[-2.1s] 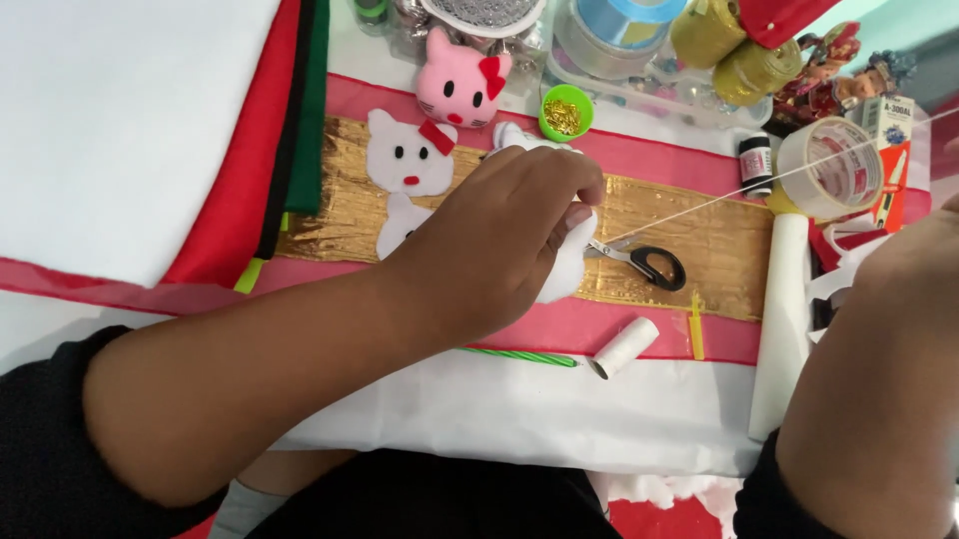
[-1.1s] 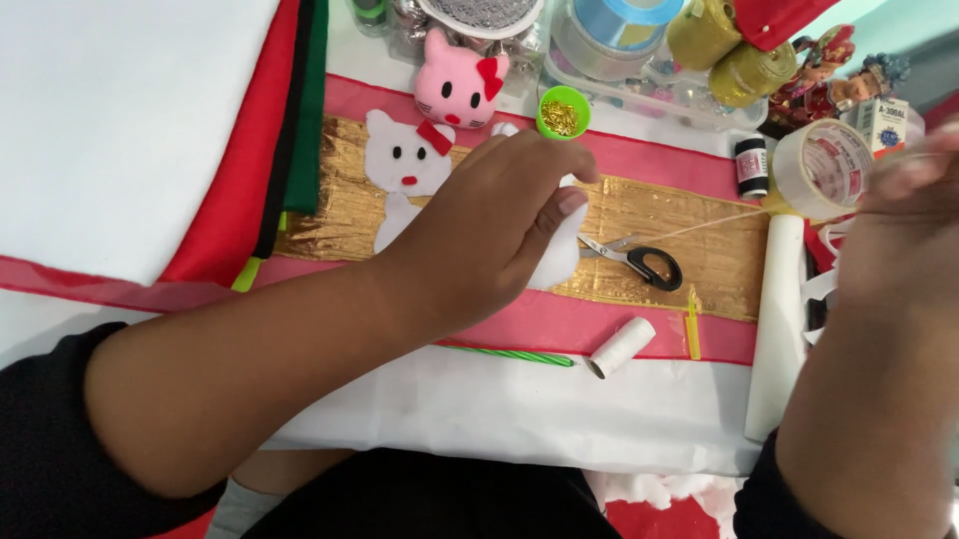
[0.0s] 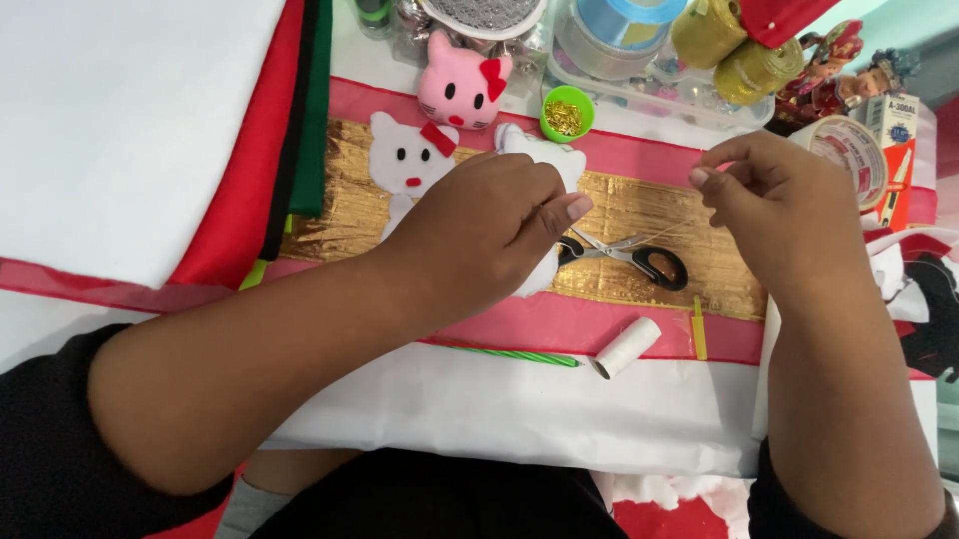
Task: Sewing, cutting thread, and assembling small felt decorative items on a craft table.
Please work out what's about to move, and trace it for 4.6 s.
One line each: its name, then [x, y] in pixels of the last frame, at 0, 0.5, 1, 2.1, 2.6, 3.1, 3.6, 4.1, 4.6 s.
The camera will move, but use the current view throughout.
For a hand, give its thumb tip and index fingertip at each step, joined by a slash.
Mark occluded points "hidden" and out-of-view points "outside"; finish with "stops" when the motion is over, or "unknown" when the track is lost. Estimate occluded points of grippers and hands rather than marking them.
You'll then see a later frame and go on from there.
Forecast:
stuffed white felt cat head: [539, 269] [548, 275] [554, 260] [598, 271] [587, 287] [573, 283] [551, 316] [558, 274] [551, 267]
needle with white thread: [644, 189] [577, 257] [621, 254] [625, 260] [608, 259] [596, 248] [587, 238] [613, 227] [578, 227]
left hand: [578, 198]/[521, 237] [593, 221]/[566, 245] [584, 219]/[557, 229] [572, 253]/[564, 276] [588, 260]/[583, 280] [588, 231]/[583, 256] [574, 242]/[562, 253] [569, 224]/[552, 242] [557, 215]/[542, 238]
right hand: [705, 175]/[699, 181] [602, 318]/[596, 316] [673, 270]/[670, 273] [644, 231]/[625, 221] [628, 250]/[608, 249] [611, 255]/[596, 256] [593, 266]/[605, 228] [653, 229]/[657, 218] [607, 230]/[605, 234]

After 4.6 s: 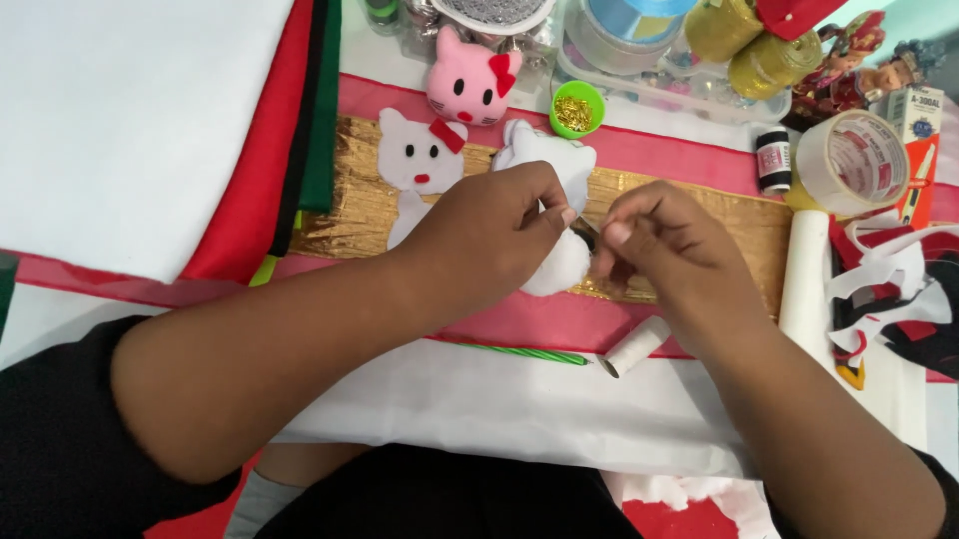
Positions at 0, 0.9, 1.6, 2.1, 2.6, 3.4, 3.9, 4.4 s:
stuffed white felt cat head: [557, 265] [587, 265] [568, 264] [568, 256] [576, 264] [578, 261] [581, 255] [580, 253]
needle with white thread: [586, 225] hidden [583, 233] hidden hidden [591, 248] [611, 256] [636, 262]
left hand: [564, 212]/[549, 235] [581, 229]/[576, 241] [566, 209]/[577, 203] [522, 215]/[562, 197] [570, 231]/[609, 218] [573, 255]/[577, 253] [551, 245]/[550, 249] [548, 243]/[550, 245]
right hand: [615, 227]/[614, 231] [585, 286]/[596, 255] [571, 287]/[588, 251] [586, 282]/[602, 250] [562, 287]/[579, 255] [578, 285]/[584, 253] [629, 263]/[630, 266] [696, 262]/[692, 284]

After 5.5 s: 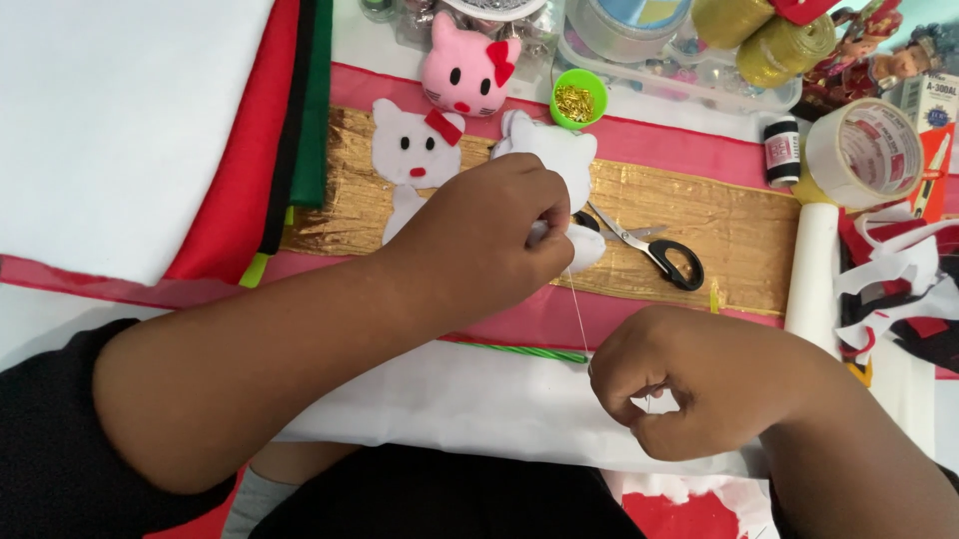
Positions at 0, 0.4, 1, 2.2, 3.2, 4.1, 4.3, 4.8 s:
stuffed white felt cat head: [581, 246] [586, 240] [590, 228] [606, 210] [588, 250] [581, 240] [572, 254] [535, 230]
needle with white thread: [578, 317] [584, 311] [600, 275] [602, 236] [618, 241] [711, 213] [671, 190] hidden
left hand: [551, 239]/[548, 243] [542, 235]/[565, 223] [549, 232]/[573, 218] [568, 236]/[595, 232] [564, 235]/[595, 245] [561, 250]/[574, 247] [583, 225]/[576, 237] [557, 144]/[552, 169]
right hand: [648, 418]/[660, 424] [650, 421]/[667, 416] [609, 291]/[623, 289] [614, 245]/[607, 245] [629, 252]/[635, 251] outside [754, 170]/[813, 76] [638, 268]/[662, 228]

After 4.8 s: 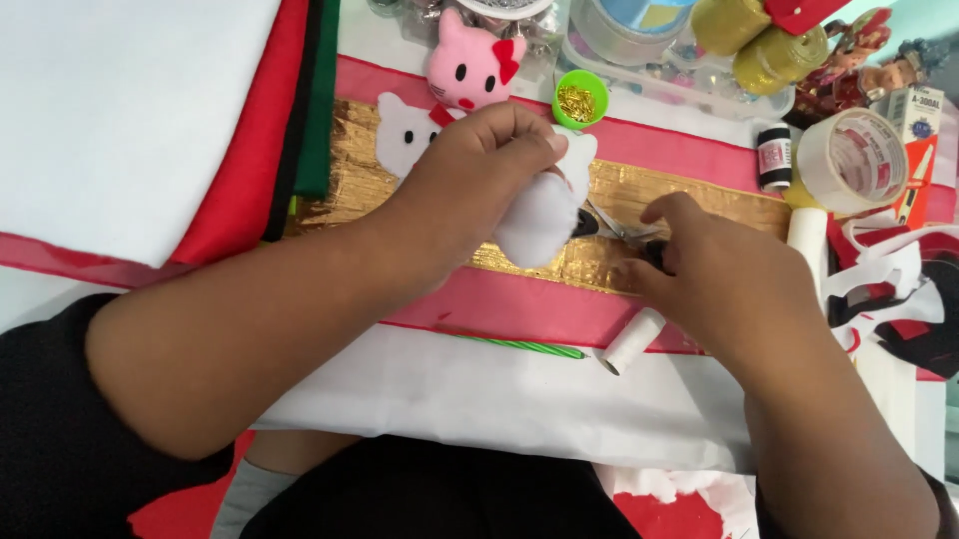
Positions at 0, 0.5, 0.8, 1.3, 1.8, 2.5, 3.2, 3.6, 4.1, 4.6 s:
stuffed white felt cat head: [536, 222] [521, 250] [533, 270] [526, 277] [517, 258] [522, 252] [523, 253] [524, 252] [524, 251] [513, 232]
black-handled scissors: [623, 234] [619, 230] [636, 221] [655, 240] [692, 283] [602, 290] [599, 282] [599, 282] [598, 279] [705, 172]
left hand: [561, 137]/[555, 162] [578, 165]/[570, 187] [587, 149]/[581, 176] [588, 166]/[591, 149] [573, 138]/[584, 106] [562, 127]/[579, 104] [560, 126]/[579, 104] [559, 126]/[578, 105] [563, 126]/[579, 109] [534, 91]/[568, 128]
right hand: [634, 263]/[658, 225] [580, 245]/[673, 181] [593, 218]/[670, 184] [645, 276]/[684, 192] [727, 309]/[677, 270] [607, 322]/[581, 278] [602, 321]/[582, 270] [600, 322]/[583, 272] [598, 317]/[578, 272] [714, 214]/[702, 146]

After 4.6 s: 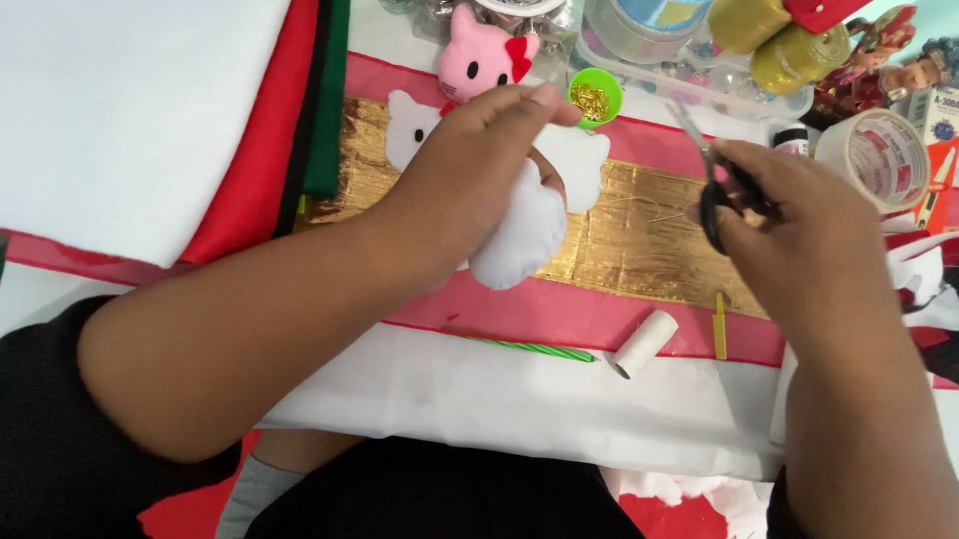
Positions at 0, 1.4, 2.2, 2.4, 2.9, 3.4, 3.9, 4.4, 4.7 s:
stuffed white felt cat head: [520, 232] [634, 148] [567, 36] [584, 96] [633, 243] [625, 291] [625, 288] [643, 270] [625, 246]
black-handled scissors: [718, 172] hidden [718, 192] stops
flat white felt cat face with red bow: [414, 132] [414, 132] [414, 132] [414, 132] [414, 132] [471, 155] [478, 156] [523, 138] [565, 147]
left hand: [543, 89]/[577, 126] [619, 200]/[626, 148] [531, 88]/[558, 24] [539, 125]/[566, 91] [607, 254]/[568, 239] [418, 165]/[432, 87] [416, 156]/[440, 90] [456, 111]/[506, 88] [488, 123]/[543, 108]
right hand: [726, 215]/[714, 146] [645, 185]/[718, 117] [808, 81]/[789, 114] [743, 161]/[779, 65] [649, 202]/[634, 216] [613, 244]/[629, 221] [625, 316]/[616, 247] [685, 245]/[657, 235] [685, 234]/[646, 219]

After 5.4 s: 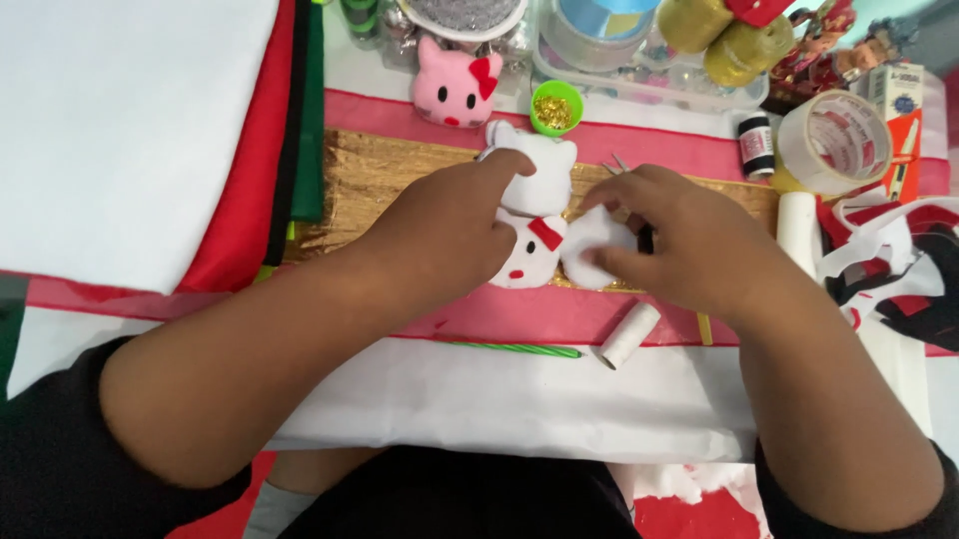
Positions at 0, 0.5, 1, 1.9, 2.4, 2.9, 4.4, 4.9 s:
stuffed white felt cat head: [596, 249] [599, 244] [592, 254] [580, 198] [578, 200] [593, 203] [626, 218] hidden
roll of white tape: [833, 142] [833, 142] [833, 142] [833, 142] [833, 142] [833, 142] [843, 86] [588, 260]
left hand: [485, 227]/[524, 174] [473, 229]/[511, 183] [468, 213]/[522, 187] [568, 221]/[576, 162] [568, 223]/[576, 166] [586, 216]/[601, 156] [533, 185]/[579, 165] [559, 195]/[612, 170]
right hand: [598, 257]/[585, 214] [624, 240]/[613, 196] [616, 267]/[587, 189] [633, 194]/[639, 156] [631, 200]/[646, 170] [629, 192]/[608, 172] [802, 116]/[826, 131] [660, 272]/[618, 273]

